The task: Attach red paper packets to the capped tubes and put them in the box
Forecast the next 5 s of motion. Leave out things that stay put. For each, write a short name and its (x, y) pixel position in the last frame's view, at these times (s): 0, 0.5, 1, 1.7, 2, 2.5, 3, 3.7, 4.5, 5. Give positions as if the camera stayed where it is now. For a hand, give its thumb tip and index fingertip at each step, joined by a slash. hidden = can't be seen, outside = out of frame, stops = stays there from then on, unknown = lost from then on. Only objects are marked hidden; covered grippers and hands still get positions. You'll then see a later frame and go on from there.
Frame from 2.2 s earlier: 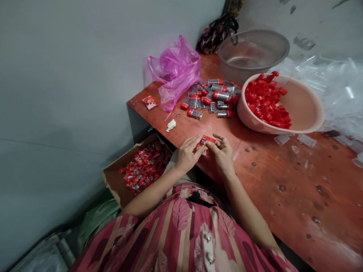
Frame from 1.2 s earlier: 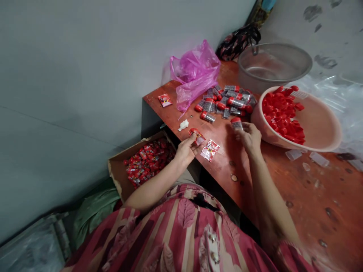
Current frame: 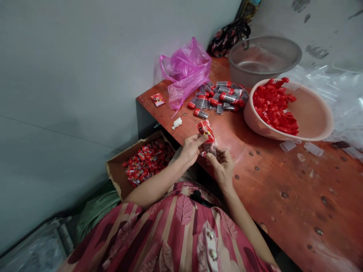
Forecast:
red paper packet: (205, 131) (205, 134) (196, 141) hidden hidden hidden hidden hidden hidden hidden
clear tube with red cap: (209, 144) (209, 146) (200, 148) hidden hidden hidden hidden hidden hidden hidden
red paper packet: hidden hidden hidden (207, 144) (208, 145) (202, 145) (182, 136) (194, 136) (203, 130) (206, 136)
clear tube with red cap: (201, 114) (201, 114) (201, 114) (201, 114) (201, 114) (201, 114) (200, 117) (202, 144) (207, 142) (208, 146)
left hand: (209, 135)/(207, 138) (212, 141)/(210, 144) (203, 148)/(204, 150) (206, 149)/(207, 141) (205, 144)/(207, 141) (202, 143)/(203, 148) (181, 131)/(182, 134) (190, 130)/(191, 133) (207, 138)/(207, 140) (209, 145)/(209, 148)
right hand: (209, 154)/(213, 149) (209, 153)/(213, 151) (205, 153)/(209, 148) (218, 147)/(218, 147) (218, 145)/(219, 144) (205, 138)/(206, 133) (198, 121)/(203, 121) (200, 149)/(200, 150) (204, 149)/(205, 149) (205, 149)/(205, 151)

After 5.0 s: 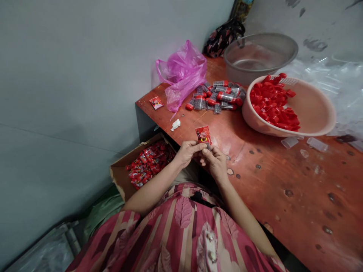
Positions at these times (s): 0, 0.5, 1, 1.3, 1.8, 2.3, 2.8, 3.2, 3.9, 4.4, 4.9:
red paper packet: (204, 136) (192, 143) hidden hidden hidden hidden hidden hidden hidden hidden hidden
clear tube with red cap: (206, 146) (197, 147) hidden hidden hidden hidden hidden hidden hidden hidden hidden
red paper packet: hidden hidden (204, 145) (207, 145) (203, 142) (184, 140) (180, 130) (194, 133) (201, 131) (198, 128) (199, 131)
clear tube with red cap: hidden hidden hidden hidden hidden hidden (200, 138) (202, 144) stops
left hand: (206, 145)/(207, 148) (202, 152)/(204, 155) (202, 153)/(200, 143) (206, 146)/(207, 142) (203, 142)/(204, 139) (185, 137)/(186, 142) (180, 128)/(182, 130) (194, 131)/(194, 134) (206, 140)/(207, 142) (203, 136)/(203, 139) (202, 138)/(204, 141)
right hand: (204, 150)/(204, 152) (200, 151)/(204, 150) (220, 143)/(220, 148) (219, 146)/(219, 150) (206, 139)/(210, 133) (213, 99)/(207, 96) (202, 136)/(201, 134) (201, 148)/(201, 144) (208, 148)/(206, 147) (205, 150)/(208, 144) (205, 151)/(208, 146)

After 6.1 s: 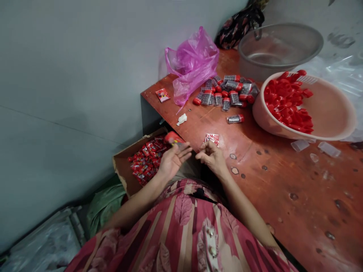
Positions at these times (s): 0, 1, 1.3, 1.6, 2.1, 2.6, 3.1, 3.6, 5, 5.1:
red paper packet: (212, 139) (218, 137) (210, 139) (200, 133) (196, 127) (210, 125) (212, 128) (210, 131) (204, 128) (207, 129)
clear tube with red cap: (235, 119) (235, 119) (235, 119) (235, 114) (209, 141) (214, 140) (214, 141) (214, 143) (208, 143) (209, 144)
left hand: (177, 144)/(185, 144) (216, 141)/(218, 134) (211, 137)/(208, 143) (204, 132)/(199, 138) (197, 124)/(197, 128) (212, 129)/(211, 131) (217, 139)/(216, 140) (217, 142)/(215, 144) (212, 135)/(213, 139) (214, 138)/(215, 142)
right hand: (196, 152)/(203, 149) (222, 136)/(225, 133) (221, 124)/(222, 130) (230, 113)/(242, 112) (207, 147)/(210, 142) (212, 146)/(214, 145) (215, 147)/(215, 148) (214, 148)/(215, 147) (209, 152)/(212, 151) (210, 151)/(213, 151)

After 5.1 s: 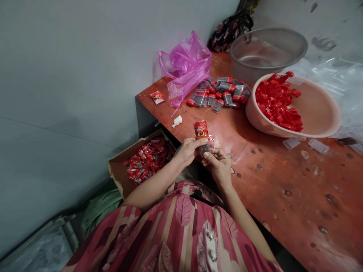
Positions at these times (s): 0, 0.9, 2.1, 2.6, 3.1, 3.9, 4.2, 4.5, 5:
red paper packet: hidden (206, 142) (201, 135) (189, 131) (201, 133) (210, 131) (214, 132) (214, 131) (214, 134)
clear tube with red cap: hidden hidden hidden (218, 116) (210, 146) (215, 144) (216, 148) stops
left hand: (208, 140)/(210, 143) (190, 147)/(189, 140) (202, 135)/(202, 140) (189, 127)/(188, 133) (200, 129)/(200, 134) (216, 136)/(213, 136) (217, 139)/(217, 140) (219, 139)/(216, 140) (218, 142)/(217, 148)
right hand: (205, 152)/(208, 153) (218, 140)/(219, 146) (214, 107)/(215, 117) (216, 117)/(219, 119) (209, 153)/(213, 152) (214, 151)/(219, 151) (217, 151)/(219, 153) stops

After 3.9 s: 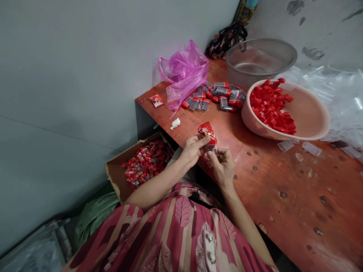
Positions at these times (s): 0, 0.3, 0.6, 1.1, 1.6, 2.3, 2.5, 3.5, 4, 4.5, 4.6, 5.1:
red paper packet: hidden hidden hidden hidden hidden (204, 144) (206, 145) (195, 136) (184, 131) (199, 133) (201, 131) (206, 131)
clear tube with red cap: hidden hidden hidden hidden hidden hidden hidden hidden (212, 124) (204, 145) (205, 144) (208, 144)
left hand: (211, 137)/(210, 138) (213, 140)/(213, 141) (214, 140)/(212, 142) (213, 143)/(213, 149) (207, 144)/(207, 149) (203, 151)/(202, 142) (206, 146)/(207, 142) (198, 137)/(196, 142) (184, 128)/(185, 131) (199, 130)/(201, 138) (202, 132)/(202, 139) (209, 140)/(209, 145)
right hand: (210, 152)/(215, 152) (213, 152)/(215, 155) (213, 152)/(215, 152) (215, 151)/(215, 154) (212, 154)/(212, 149) (219, 147)/(218, 150) (219, 148)/(218, 152) (217, 101)/(224, 104) (212, 124)/(212, 129) (206, 148)/(203, 150) (208, 148)/(205, 149) (210, 148)/(206, 150)

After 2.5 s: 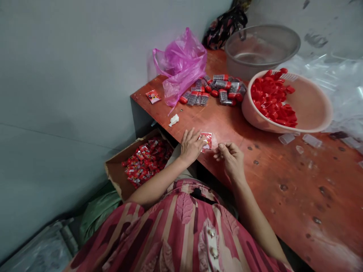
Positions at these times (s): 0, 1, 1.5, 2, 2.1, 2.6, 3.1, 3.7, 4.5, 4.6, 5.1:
red paper packet: (206, 141) (195, 133) (183, 127) (199, 130) (201, 127) (206, 127) (205, 129) (202, 131) (196, 132) (197, 135) (151, 139)
clear tube with red cap: hidden hidden (212, 120) (205, 142) (206, 140) (209, 141) (209, 142) (205, 145) (200, 143) (200, 145) (154, 140)
left hand: (206, 142)/(207, 138) (199, 134)/(197, 138) (183, 124)/(184, 127) (200, 126)/(201, 135) (203, 128)/(203, 135) (210, 136)/(210, 141) (210, 137)/(209, 144) (206, 139)/(205, 147) (201, 137)/(200, 145) (202, 141)/(201, 148) (174, 142)/(182, 139)
right hand: (220, 144)/(219, 148) (217, 95)/(225, 98) (212, 119)/(212, 125) (207, 145)/(204, 146) (209, 145)/(206, 146) (211, 144)/(207, 146) (211, 144)/(209, 144) (210, 143)/(206, 148) (204, 151)/(205, 145) (203, 151)/(206, 146) (212, 142)/(214, 143)

